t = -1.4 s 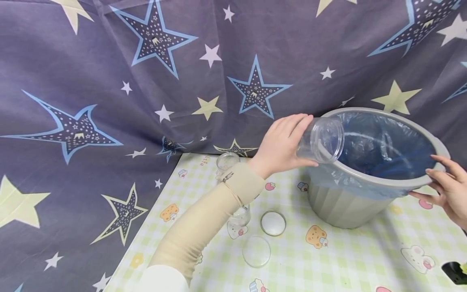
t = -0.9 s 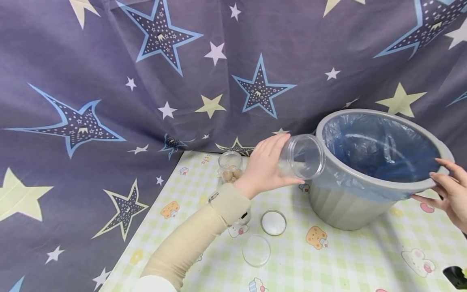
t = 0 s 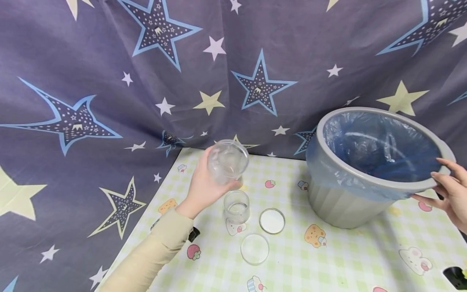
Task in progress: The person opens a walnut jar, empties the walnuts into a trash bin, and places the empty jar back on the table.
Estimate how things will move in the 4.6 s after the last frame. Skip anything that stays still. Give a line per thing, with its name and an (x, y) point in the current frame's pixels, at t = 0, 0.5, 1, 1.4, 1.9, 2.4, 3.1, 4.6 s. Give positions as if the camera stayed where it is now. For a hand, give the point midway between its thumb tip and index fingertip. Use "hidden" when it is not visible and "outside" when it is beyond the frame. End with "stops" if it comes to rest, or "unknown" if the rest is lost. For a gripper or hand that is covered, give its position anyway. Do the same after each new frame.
empty clear plastic jar: (226, 163) (196, 178) (191, 199) (192, 201) (195, 199) (197, 197) (194, 198) (193, 200)
left hand: (221, 164) (190, 179) (185, 191) (187, 195) (190, 193) (191, 192) (190, 194) (181, 198)

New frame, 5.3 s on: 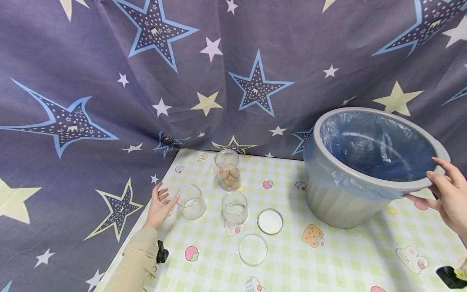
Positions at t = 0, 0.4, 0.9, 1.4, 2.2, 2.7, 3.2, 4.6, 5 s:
left hand: (165, 188) (166, 178) (184, 168) (201, 164) (215, 166) (220, 167) (222, 166) (221, 168) (218, 167)

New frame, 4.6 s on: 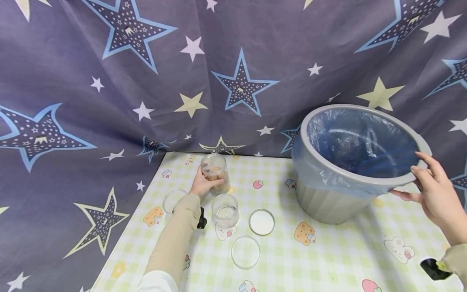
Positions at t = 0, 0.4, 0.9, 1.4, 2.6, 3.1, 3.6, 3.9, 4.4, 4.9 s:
clear plastic jar with walnuts: (215, 174) (211, 172) (212, 168) (217, 168) (244, 192) (248, 195) (253, 200) (256, 203) (262, 208) (262, 210)
clear plastic jar lid: (213, 164) (208, 163) (208, 160) (213, 160) (241, 187) (246, 189) (255, 191) (262, 197) (275, 205) (280, 211)
left hand: (210, 170) (206, 169) (206, 165) (211, 166) (238, 190) (242, 193) (247, 196) (254, 201) (261, 205) (263, 209)
right hand: (405, 158) (405, 158) (405, 159) (405, 158) (409, 157) (421, 159) (358, 176) (304, 199) (268, 205) (264, 209)

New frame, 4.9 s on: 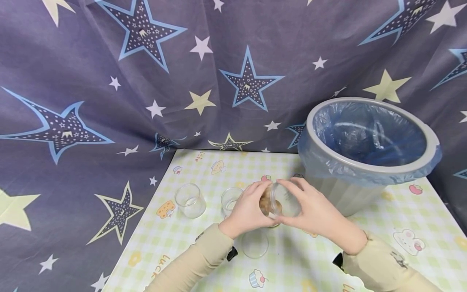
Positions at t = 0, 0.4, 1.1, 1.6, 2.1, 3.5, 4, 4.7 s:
clear plastic jar with walnuts: (269, 200) (267, 202) (268, 209) (269, 206) (268, 209) (269, 213) (266, 212) (261, 207)
clear plastic jar lid: (286, 200) (286, 201) (287, 211) (291, 204) (290, 209) (290, 212) (293, 210) (294, 212)
left hand: (270, 200) (270, 201) (269, 209) (271, 205) (269, 208) (270, 211) (265, 211) (255, 205)
right hand: (271, 198) (272, 201) (274, 219) (276, 194) (275, 210) (277, 214) (278, 213) (284, 210)

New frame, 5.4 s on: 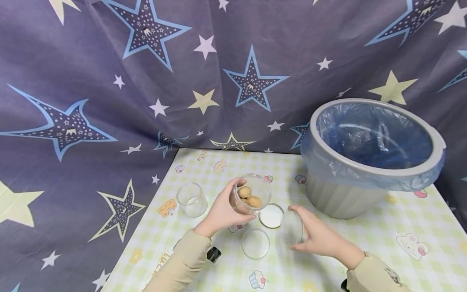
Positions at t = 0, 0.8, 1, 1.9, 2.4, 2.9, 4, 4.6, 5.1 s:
clear plastic jar with walnuts: (247, 196) (244, 193) (243, 192) (243, 190) (244, 190) (246, 188) (247, 184) (248, 182) (246, 179)
clear plastic jar lid: (293, 228) (287, 241) (289, 241) (290, 247) stops
left hand: (244, 197) (240, 193) (239, 191) (240, 191) (240, 190) (242, 188) (243, 183) (243, 182) (241, 179)
right hand: (283, 225) (278, 238) (280, 237) (281, 247) (282, 245) (282, 220) (414, 128) (415, 142) (415, 145)

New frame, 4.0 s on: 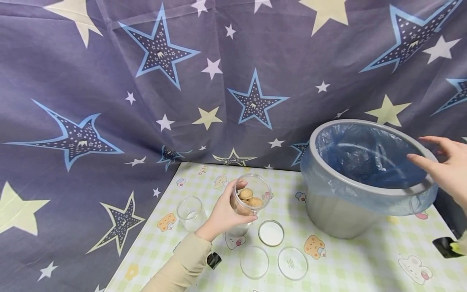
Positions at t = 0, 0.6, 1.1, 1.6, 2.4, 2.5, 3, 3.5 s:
clear plastic jar with walnuts: (249, 197) (249, 195) (248, 192) (254, 180) (279, 144) (286, 140) (301, 138) (306, 132)
left hand: (245, 196) (245, 195) (243, 193) (249, 181) (274, 147) (280, 144) (303, 139) (311, 135)
right hand: (409, 147) (411, 161) (411, 164) stops

